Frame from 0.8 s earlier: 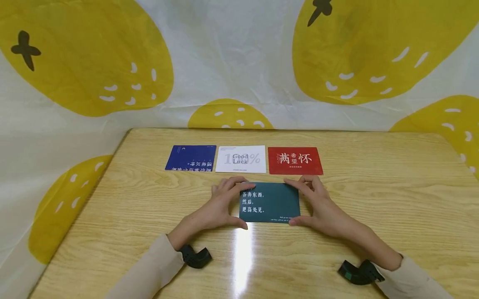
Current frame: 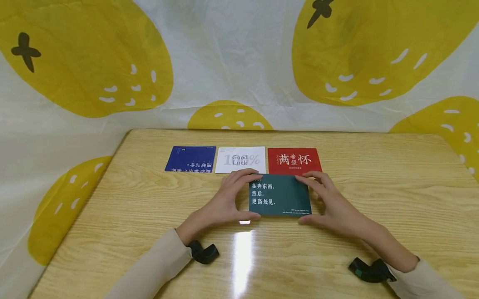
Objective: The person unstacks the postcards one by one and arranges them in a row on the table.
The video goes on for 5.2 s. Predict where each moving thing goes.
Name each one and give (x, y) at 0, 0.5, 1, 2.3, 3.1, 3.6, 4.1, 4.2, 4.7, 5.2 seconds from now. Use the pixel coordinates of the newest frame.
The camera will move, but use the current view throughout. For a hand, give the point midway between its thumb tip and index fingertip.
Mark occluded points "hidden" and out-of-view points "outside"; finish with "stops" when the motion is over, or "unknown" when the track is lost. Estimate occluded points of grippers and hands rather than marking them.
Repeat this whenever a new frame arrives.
dark green postcard: (279, 195) (298, 184) (318, 172) (347, 161) (350, 162) stops
left hand: (266, 198) (282, 190) (298, 175) (329, 163) (337, 163) stops
right hand: (302, 199) (324, 189) (346, 177) (373, 166) stops

